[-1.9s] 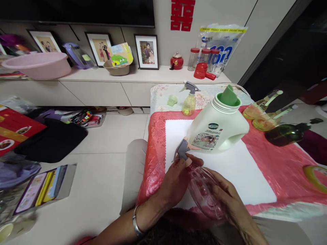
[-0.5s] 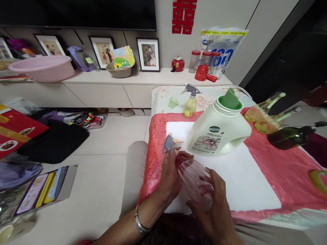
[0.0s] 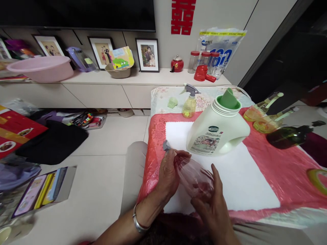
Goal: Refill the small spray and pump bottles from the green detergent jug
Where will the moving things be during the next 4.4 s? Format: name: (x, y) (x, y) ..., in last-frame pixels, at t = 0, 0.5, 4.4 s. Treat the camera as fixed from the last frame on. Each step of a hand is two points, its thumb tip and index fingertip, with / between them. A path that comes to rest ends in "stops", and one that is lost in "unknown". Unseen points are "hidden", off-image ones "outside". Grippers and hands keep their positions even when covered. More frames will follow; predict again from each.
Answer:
pink translucent spray bottle: (194, 177) (196, 186) (203, 104)
left hand: (174, 148)/(183, 155) (179, 150)/(192, 158) (186, 147)/(180, 143)
right hand: (197, 190)/(210, 168) (211, 179)/(188, 182) (276, 133)/(318, 137)

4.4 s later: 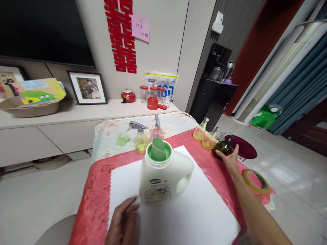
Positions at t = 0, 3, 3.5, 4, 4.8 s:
dark green pump bottle: (223, 149) outside hidden hidden hidden
black pump head with tube: (229, 139) (179, 213) (182, 211) (135, 191) (148, 194)
left hand: (135, 210)/(132, 200) outside outside (111, 216)/(115, 204) (129, 218)/(134, 206)

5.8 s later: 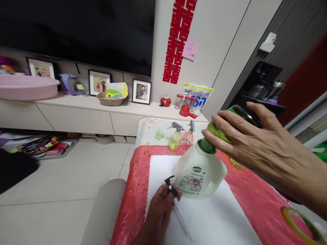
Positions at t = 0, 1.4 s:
dark green pump bottle: (227, 128) (215, 226)
black pump head with tube: (172, 189) (166, 184)
left hand: (173, 192)/(173, 186) (169, 187)/(163, 181)
right hand: (239, 139)/(209, 133) (217, 237)/(214, 204)

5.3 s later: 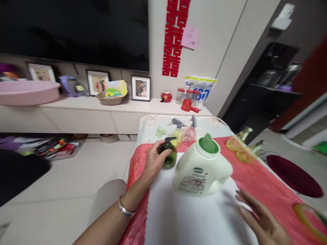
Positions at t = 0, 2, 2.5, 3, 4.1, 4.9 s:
dark green pump bottle: (168, 155) (174, 152) stops
black pump head with tube: (168, 142) (179, 139) stops
yellow translucent spray bottle: (246, 155) outside outside (251, 213) (235, 132) (241, 121)
grey and green spray head with tube: (257, 146) (217, 220) (211, 218) (163, 177) (172, 185) (173, 185)
left hand: (171, 149)/(168, 142) outside/(223, 241) outside/(214, 244) (162, 202)/(166, 185) (171, 199)/(175, 189) (172, 199)/(176, 189)

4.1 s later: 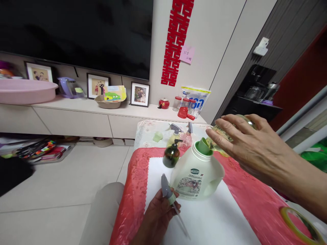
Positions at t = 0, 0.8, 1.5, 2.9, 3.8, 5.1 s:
yellow translucent spray bottle: (225, 136) (229, 127) (227, 145) (200, 232) (196, 240) (194, 240)
grey and green spray head with tube: (168, 190) (168, 190) (168, 191) (170, 193) (174, 200) (170, 191)
left hand: (169, 199)/(172, 191) (170, 199)/(173, 191) (171, 200)/(172, 191) (177, 205)/(175, 194) (178, 212)/(181, 201) (176, 202)/(177, 195)
right hand: (226, 138)/(212, 132) (233, 137)/(211, 131) (232, 147)/(218, 131) (197, 240)/(199, 205) outside/(196, 210) outside/(204, 213)

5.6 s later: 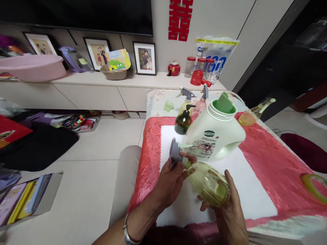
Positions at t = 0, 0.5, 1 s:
yellow translucent spray bottle: (208, 184) (211, 190) (212, 191)
grey and green spray head with tube: (177, 152) (178, 155) (182, 160)
left hand: (184, 160)/(186, 156) (186, 163)/(188, 158) (192, 172)/(193, 164)
right hand: (226, 195)/(225, 173) (210, 203)/(225, 179) (235, 194)/(220, 175)

